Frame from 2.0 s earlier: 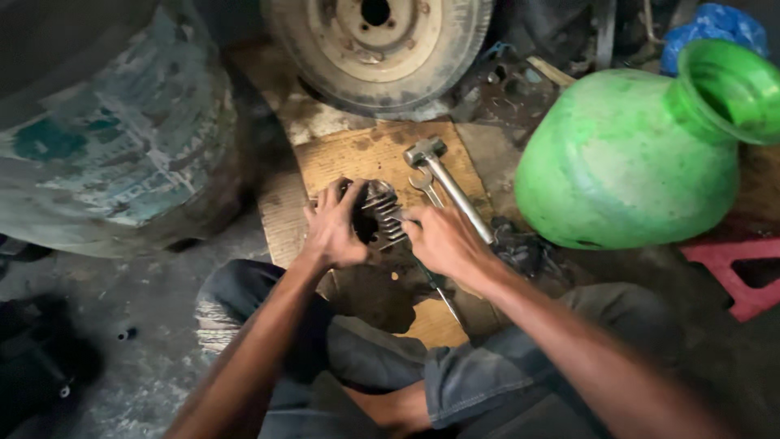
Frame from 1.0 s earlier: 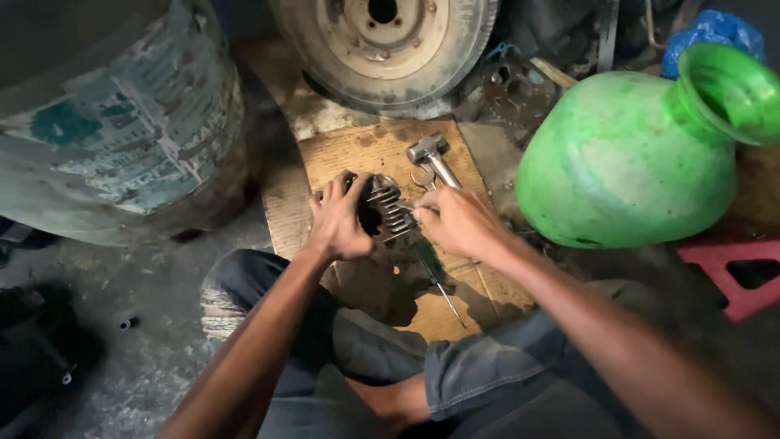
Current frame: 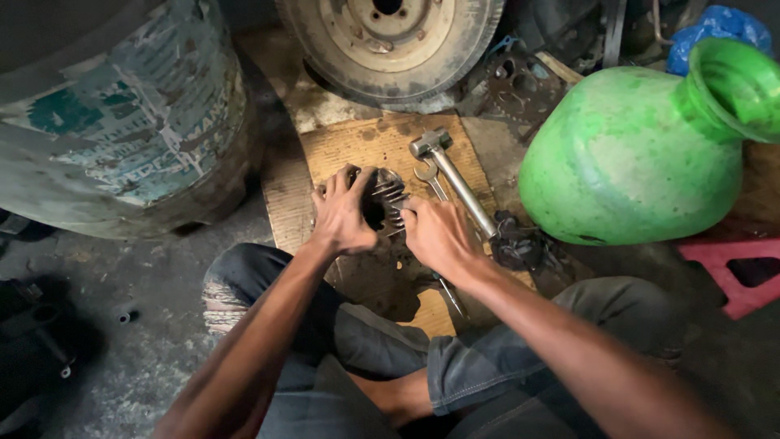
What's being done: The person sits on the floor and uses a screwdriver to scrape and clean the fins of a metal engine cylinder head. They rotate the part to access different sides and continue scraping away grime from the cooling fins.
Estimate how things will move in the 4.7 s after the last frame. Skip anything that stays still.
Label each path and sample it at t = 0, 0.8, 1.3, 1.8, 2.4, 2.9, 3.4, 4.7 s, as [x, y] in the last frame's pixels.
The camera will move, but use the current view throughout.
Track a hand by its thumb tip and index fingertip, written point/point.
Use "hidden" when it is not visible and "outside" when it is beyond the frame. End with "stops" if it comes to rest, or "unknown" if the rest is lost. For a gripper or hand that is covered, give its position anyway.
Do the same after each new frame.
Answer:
right hand: [403, 209]/[405, 206] [407, 222]/[408, 214] [404, 209]/[406, 210] [423, 215]/[426, 206] [419, 215]/[420, 207] [407, 201]/[409, 202] [415, 203]/[417, 201] [412, 195]/[414, 195]

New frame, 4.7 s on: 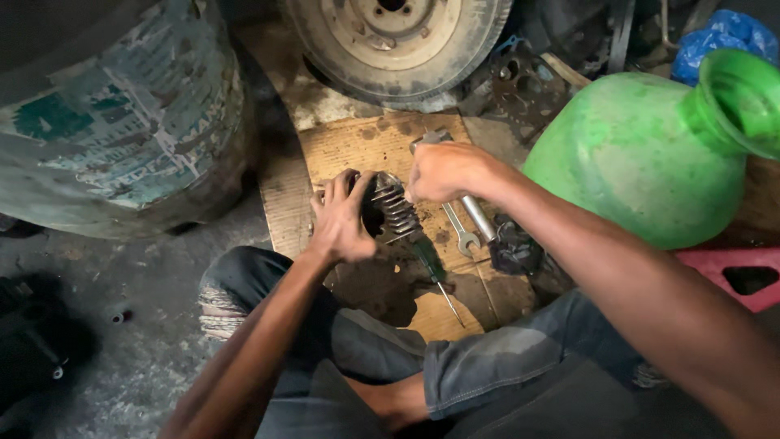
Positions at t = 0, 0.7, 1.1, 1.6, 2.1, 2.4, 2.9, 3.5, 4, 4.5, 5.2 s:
thin flat metal scraping tool: [403, 198] [409, 202] [413, 205] [417, 227] hidden hidden hidden [402, 221] [416, 224] stops
right hand: [416, 200]/[418, 200] [408, 206]/[416, 205] [422, 208]/[423, 204] [423, 236]/[423, 225] [410, 213]/[414, 216] [412, 215]/[412, 216] [419, 215]/[425, 213] [409, 230]/[408, 218] [426, 229]/[428, 222] [422, 229]/[419, 218] [427, 235]/[428, 224]

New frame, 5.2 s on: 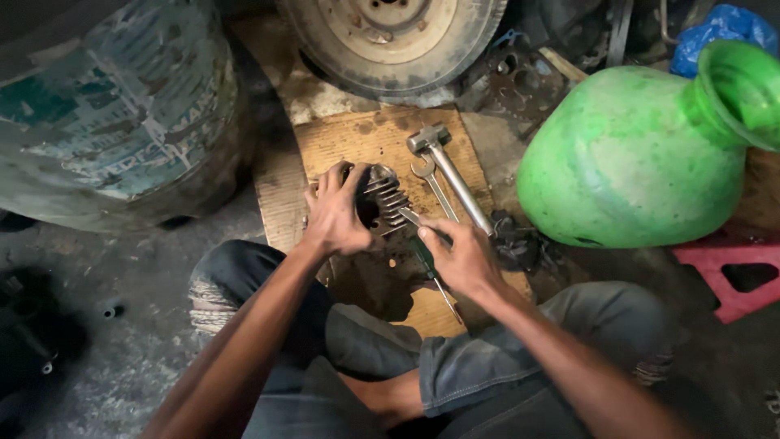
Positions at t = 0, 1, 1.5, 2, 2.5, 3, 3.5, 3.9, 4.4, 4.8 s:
thin flat metal scraping tool: [414, 218] [415, 212] [416, 209] [418, 205] [419, 205] [420, 205] [409, 204] [421, 202] [424, 199] [426, 196]
right hand: [422, 230]/[423, 219] [421, 221]/[420, 213] [412, 209]/[413, 202] [425, 206]/[422, 201] [408, 217]/[409, 213] [427, 200]/[427, 193] [418, 208]/[417, 202] [427, 199]/[426, 193] [401, 208]/[401, 204] [435, 208]/[435, 196]

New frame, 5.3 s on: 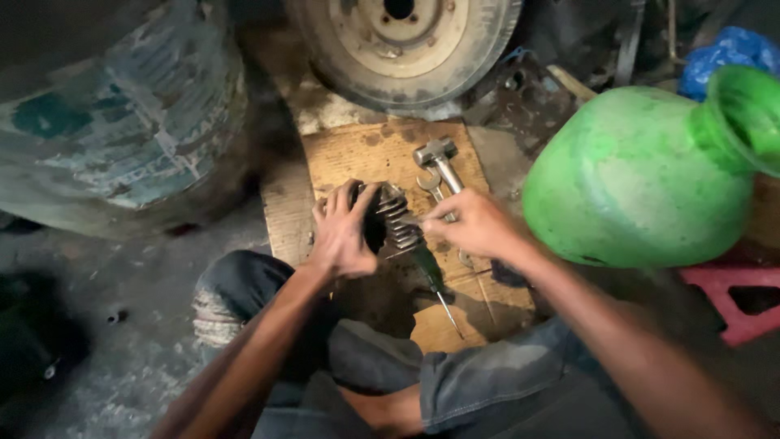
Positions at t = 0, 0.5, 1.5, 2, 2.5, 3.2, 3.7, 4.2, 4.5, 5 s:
thin flat metal scraping tool: [417, 221] [411, 222] [417, 211] [406, 220] [411, 210] [398, 205] [399, 207] [403, 202] [407, 207] [398, 203]
left hand: [371, 257]/[372, 181] [376, 261]/[371, 183] [369, 259]/[371, 186] [371, 253]/[371, 180] [384, 259]/[369, 178] [384, 256]/[367, 180] [385, 253]/[353, 183] [381, 255]/[355, 175] [380, 258]/[366, 179] [378, 259]/[367, 178]
right hand: [432, 228]/[431, 224] [419, 227]/[422, 222] [423, 216]/[423, 209] [404, 221]/[408, 212] [418, 216]/[419, 210] [413, 210]/[414, 207] [405, 211]/[410, 207] [409, 206]/[411, 205] [412, 215]/[411, 209] [406, 209]/[408, 204]

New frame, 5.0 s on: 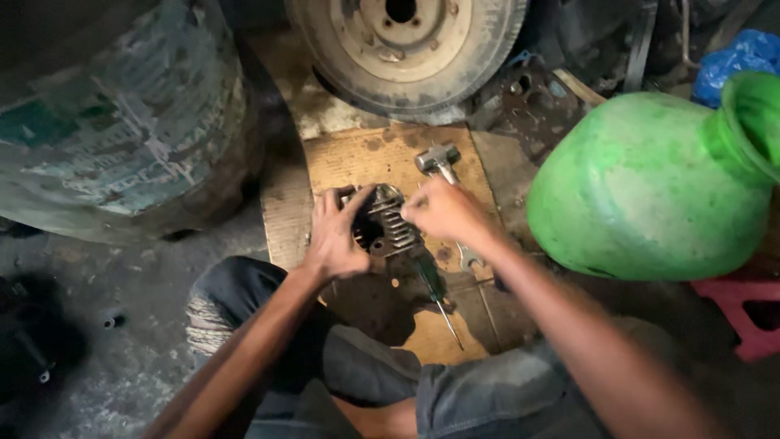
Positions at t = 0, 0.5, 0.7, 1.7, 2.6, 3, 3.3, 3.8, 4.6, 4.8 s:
finned metal cylinder head: [375, 223] [382, 223] [382, 224] [382, 228] [383, 227] [382, 225] [388, 233] [385, 229] stops
thin flat metal scraping tool: [400, 209] [411, 213] [415, 216] [413, 214] [413, 215] [410, 212] [413, 210] [414, 218] [406, 214] [406, 211]
right hand: [408, 215]/[411, 210] [432, 229]/[429, 223] [423, 223]/[420, 216] [424, 223]/[419, 214] [426, 226]/[421, 219] [428, 221]/[423, 216] [427, 212]/[423, 210] [425, 231]/[418, 220] [425, 217]/[421, 211] [427, 223]/[416, 214]

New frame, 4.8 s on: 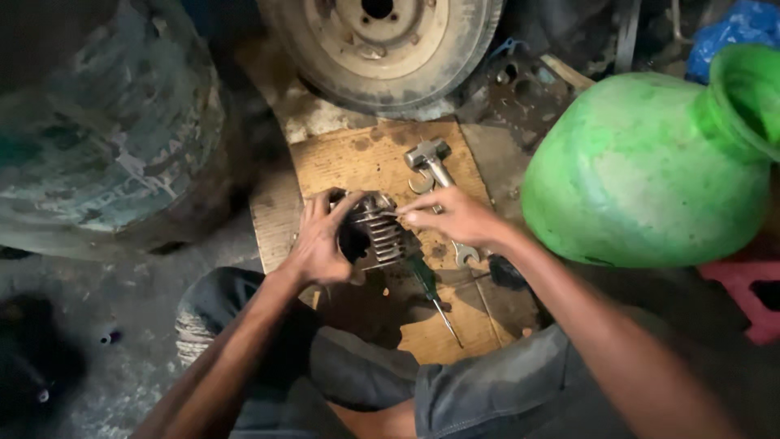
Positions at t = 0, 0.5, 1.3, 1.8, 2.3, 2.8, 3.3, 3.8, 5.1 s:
finned metal cylinder head: [367, 232] [364, 230] [362, 236] [358, 236] [364, 238] [367, 237] [363, 235] [365, 236] [387, 190]
thin flat metal scraping tool: [391, 213] [409, 234] [395, 238] [398, 246] [405, 250] [399, 248] [393, 238] [441, 220] [454, 217]
left hand: [359, 281]/[361, 195] [347, 280]/[349, 191] [349, 275]/[351, 197] [341, 266]/[349, 190] [360, 277]/[345, 195] [356, 280]/[348, 194] [361, 277]/[352, 195] [347, 284]/[346, 188] [381, 194]/[382, 144]
right hand: [413, 224]/[403, 215] [427, 244]/[421, 239] [412, 237]/[409, 232] [414, 260]/[406, 247] [413, 263]/[406, 249] [413, 265]/[406, 253] [396, 247]/[391, 238] [445, 233]/[442, 224] [455, 229]/[457, 215]

